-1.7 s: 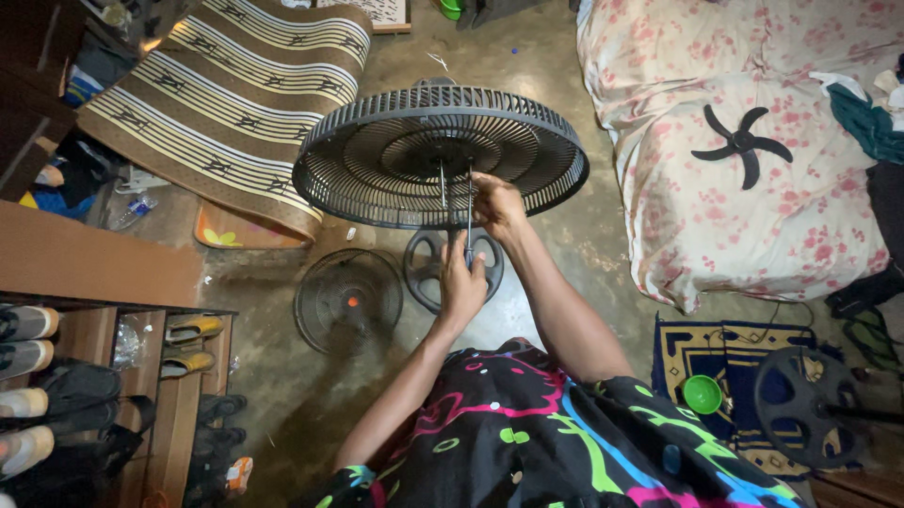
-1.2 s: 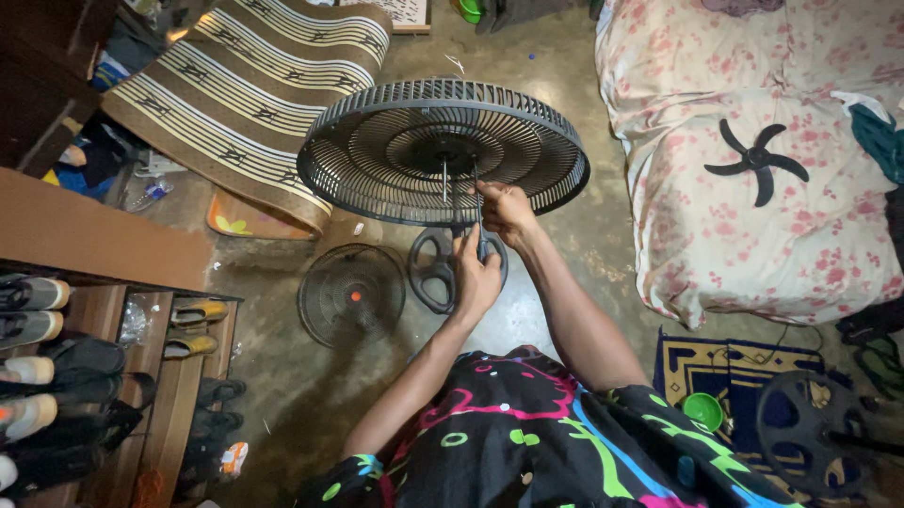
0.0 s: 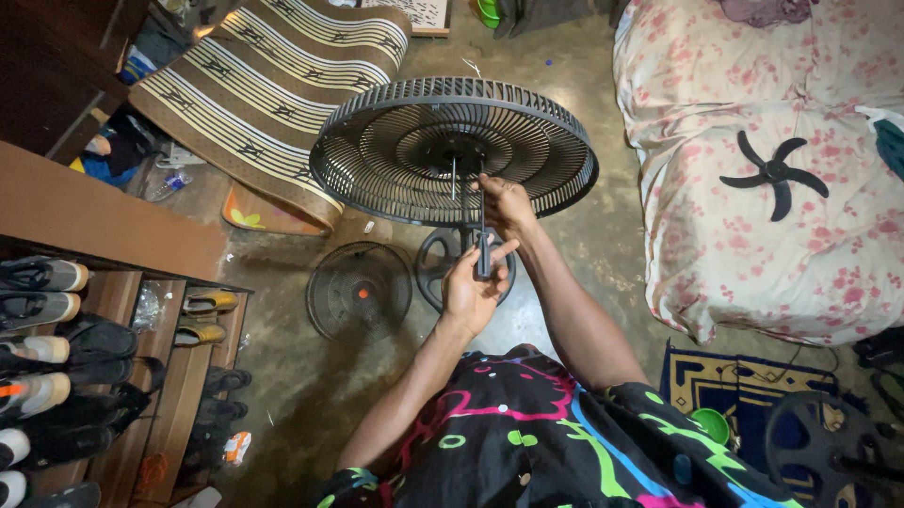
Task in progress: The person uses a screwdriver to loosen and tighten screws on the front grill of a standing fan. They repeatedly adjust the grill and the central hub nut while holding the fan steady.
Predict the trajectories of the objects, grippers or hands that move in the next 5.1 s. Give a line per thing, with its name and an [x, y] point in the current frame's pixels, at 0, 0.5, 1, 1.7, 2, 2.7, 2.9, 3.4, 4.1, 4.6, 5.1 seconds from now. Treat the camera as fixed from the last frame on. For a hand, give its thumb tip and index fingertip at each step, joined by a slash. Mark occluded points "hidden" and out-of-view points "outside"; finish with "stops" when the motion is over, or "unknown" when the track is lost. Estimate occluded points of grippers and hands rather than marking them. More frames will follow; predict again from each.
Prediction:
long black-handled screwdriver: [483, 240] [479, 234] [481, 233] [486, 235] [485, 226] [480, 220] [482, 222] [481, 218] [487, 217] stops
black standing fan body with motor: [456, 155] [456, 155] [456, 155] [456, 155] [456, 155] [456, 155] [456, 155] [456, 155] [452, 138] [458, 139] [446, 77]
left hand: [474, 248]/[490, 238] [483, 250]/[483, 233] [485, 245]/[490, 241] [479, 241]/[494, 239] [487, 241]/[492, 245] [479, 238]/[486, 237] [475, 235]/[493, 235] [488, 237]/[495, 236] [488, 233]/[504, 236] [487, 230]/[507, 233] [486, 238]/[506, 239]
right hand: [483, 176]/[478, 189] [479, 175]/[489, 191] [480, 176]/[486, 189] [481, 174]/[491, 192] [480, 170]/[491, 188] [483, 174]/[477, 189] [482, 174]/[478, 189] [523, 172]/[524, 183] [595, 164]/[594, 158] [599, 149]/[599, 147] [572, 176]/[590, 183]

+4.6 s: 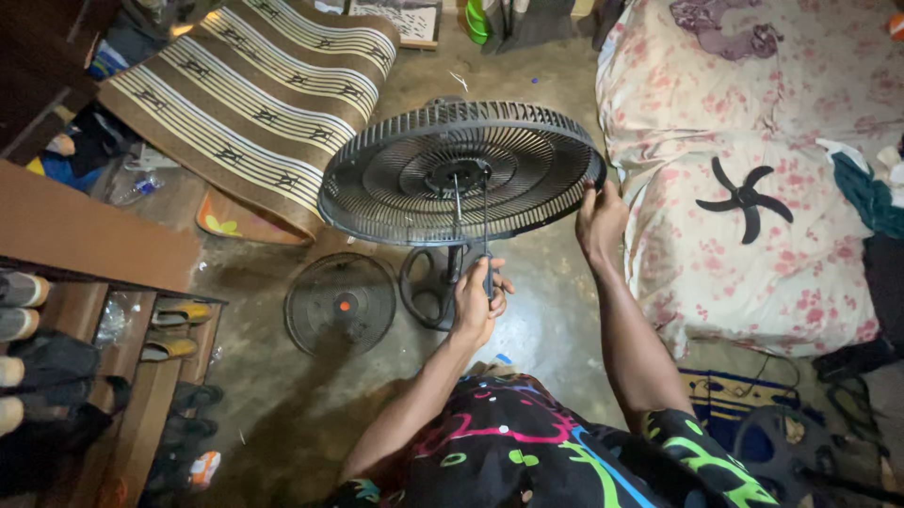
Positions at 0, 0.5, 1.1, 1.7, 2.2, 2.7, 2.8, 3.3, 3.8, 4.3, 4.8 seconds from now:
long black-handled screwdriver: [486, 246] [485, 249] [475, 246] [467, 250] [466, 262] [471, 249] stops
black standing fan body with motor: [455, 172] [442, 108] [442, 108] [452, 107] [452, 108] [451, 114] [452, 114] [457, 113] [461, 114] stops
left hand: [481, 261]/[500, 264] [480, 268]/[499, 269] [468, 264]/[487, 267] [460, 287]/[473, 288] [449, 308]/[463, 314] [471, 281]/[465, 288] [475, 279]/[467, 282] [474, 285]/[462, 273] stops
right hand: [591, 184]/[592, 182] [564, 207]/[581, 214] [476, 181]/[478, 188] [491, 177]/[492, 187] [493, 180]/[493, 193] [490, 186]/[489, 198] [490, 189]/[494, 200] [485, 185]/[496, 207] stops

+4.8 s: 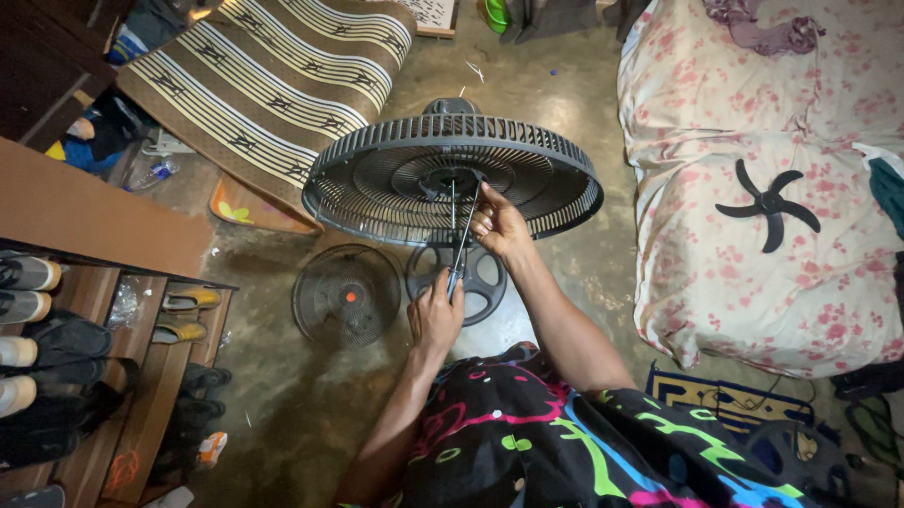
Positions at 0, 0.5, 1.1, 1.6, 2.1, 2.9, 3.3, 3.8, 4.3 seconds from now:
long black-handled screwdriver: [462, 246] [464, 244] [462, 245] [456, 248] [458, 250] [444, 267] [406, 281] [422, 281] [334, 265]
large black rear fan grill: [452, 179] [455, 179] [435, 188] stops
left hand: [459, 283]/[449, 270] [463, 281]/[451, 267] [468, 279]/[460, 275] [453, 266]/[473, 264] [452, 263]/[473, 264] [436, 314]/[448, 308] [433, 320]/[432, 303] [435, 311]/[436, 306] [358, 254]/[348, 260]
right hand: [487, 183]/[495, 204] [488, 183]/[498, 203] [496, 216]/[491, 223] [508, 221]/[501, 233] [470, 187]/[471, 192] [485, 198]/[479, 199] [463, 272]/[458, 276] [443, 307]/[442, 315] [498, 270]/[488, 287]

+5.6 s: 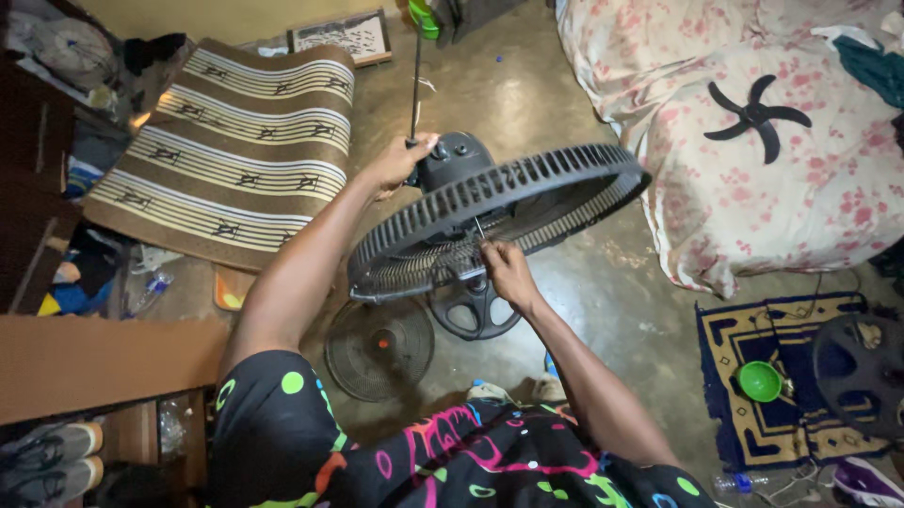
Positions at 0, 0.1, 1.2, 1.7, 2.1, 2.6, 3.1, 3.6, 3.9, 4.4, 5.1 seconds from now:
long black-handled screwdriver: [415, 93] [401, 83] [203, 184] [269, 318] [273, 330] [305, 364] [309, 336] [298, 303] [291, 289] [294, 281] [308, 275]
large black rear fan grill: [494, 219] [485, 208] [348, 173] [357, 169] [356, 183] [383, 204] [385, 195] [390, 189] [386, 193] [382, 181] [388, 158]
black standing fan body with motor: [455, 159] [440, 150] [280, 180] [286, 177] [285, 183] [309, 206] [310, 197] [317, 181] [313, 184] [312, 175] [320, 153]
left hand: [432, 141]/[440, 145] [421, 136]/[430, 143] [254, 204]/[241, 200] [350, 299]/[295, 302] [326, 314]/[302, 321] [348, 346]/[328, 355] [345, 334]/[327, 345] [321, 324]/[314, 331] [310, 318]/[301, 323] [311, 314]/[302, 315] [327, 306]/[319, 310]
right hand: [482, 242]/[485, 265] [475, 236]/[479, 260] [368, 195]/[389, 204] [412, 164]/[413, 179] [420, 186]/[413, 190] [415, 209]/[422, 211] [413, 218]/[409, 220] [409, 222]/[406, 221] [411, 227]/[407, 226] [416, 222]/[413, 223] [417, 204]/[414, 204]

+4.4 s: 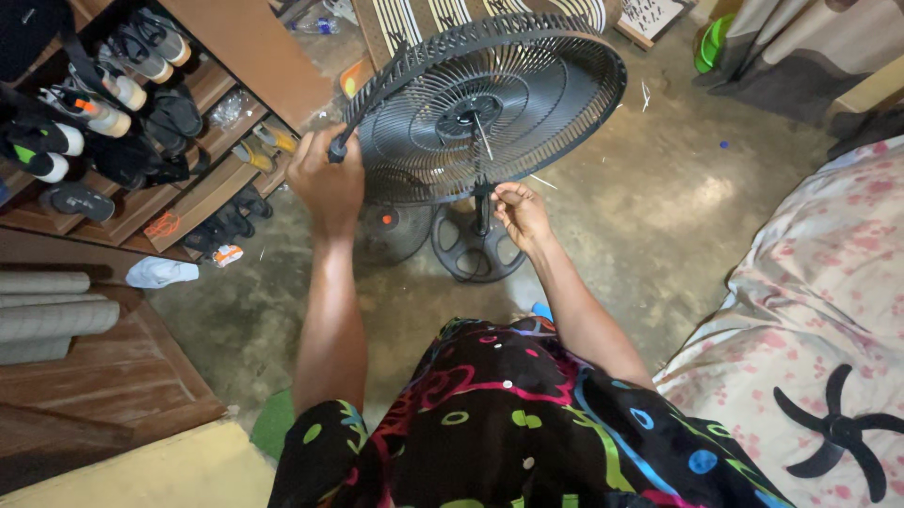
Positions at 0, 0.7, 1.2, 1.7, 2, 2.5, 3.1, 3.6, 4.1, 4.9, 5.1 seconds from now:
long black-handled screwdriver: [367, 102] [384, 113] [380, 129] [381, 131] [376, 125] [389, 117] [408, 128] [449, 157] [460, 168] [526, 253] [537, 264]
large black rear fan grill: [483, 111] [504, 111] [508, 112] [512, 112] [509, 113] [513, 106] [516, 107] [532, 114] [547, 121] [611, 161] [607, 184]
black standing fan body with motor: [452, 45] [476, 44] [477, 47] [481, 48] [478, 58] [482, 55] [480, 55] [484, 70] [498, 76] [523, 104] [528, 113]
left hand: [348, 135]/[342, 127] [367, 147]/[359, 141] [369, 166]/[359, 158] [371, 161]/[360, 157] [372, 159]/[362, 158] [379, 153]/[373, 150] [390, 162]/[383, 154] [424, 186]/[415, 176] [445, 194]/[422, 152] [481, 233]/[476, 182] [486, 241]/[485, 194]
right hand: [501, 191]/[499, 188] [519, 182]/[517, 179] [513, 175]/[513, 171] [503, 166]/[503, 163] [476, 152]/[475, 152] [477, 138]/[475, 138] [479, 136]/[475, 136] [490, 144]/[494, 154] [506, 155]/[505, 159] [535, 230]/[530, 227] [539, 243]/[533, 241]

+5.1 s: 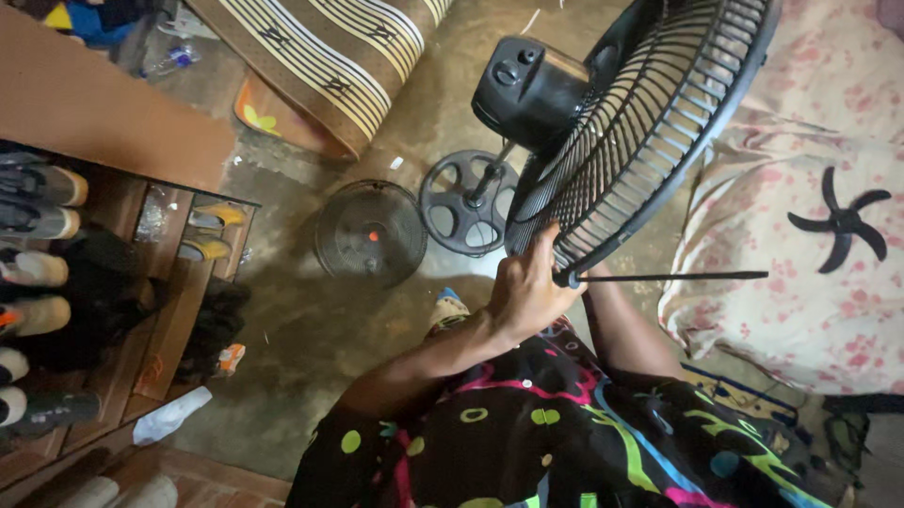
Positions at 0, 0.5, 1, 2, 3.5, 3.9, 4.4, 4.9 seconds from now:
long black-handled screwdriver: [657, 277] [659, 279] [620, 255] [332, 177] [299, 190] [271, 193] [272, 201] [281, 208]
large black rear fan grill: [643, 134] [618, 133] [589, 113] [546, 115] [560, 112] [535, 97] [530, 97] [543, 96]
black standing fan body with motor: [528, 93] [497, 84] [481, 71] [481, 44] stops
left hand: [578, 268]/[556, 222] [587, 272]/[563, 221] [549, 250]/[529, 199] [432, 213]/[409, 171] [416, 215]/[403, 173] [396, 213]/[378, 171] [401, 213]/[382, 170] [405, 217]/[383, 175]
right hand: [565, 207]/[560, 208] [555, 185]/[548, 190] [523, 165]/[514, 175] [492, 176]/[517, 128] [565, 110]/[563, 112] [550, 99]/[547, 90] [531, 95]/[532, 98] [528, 87]/[529, 86]

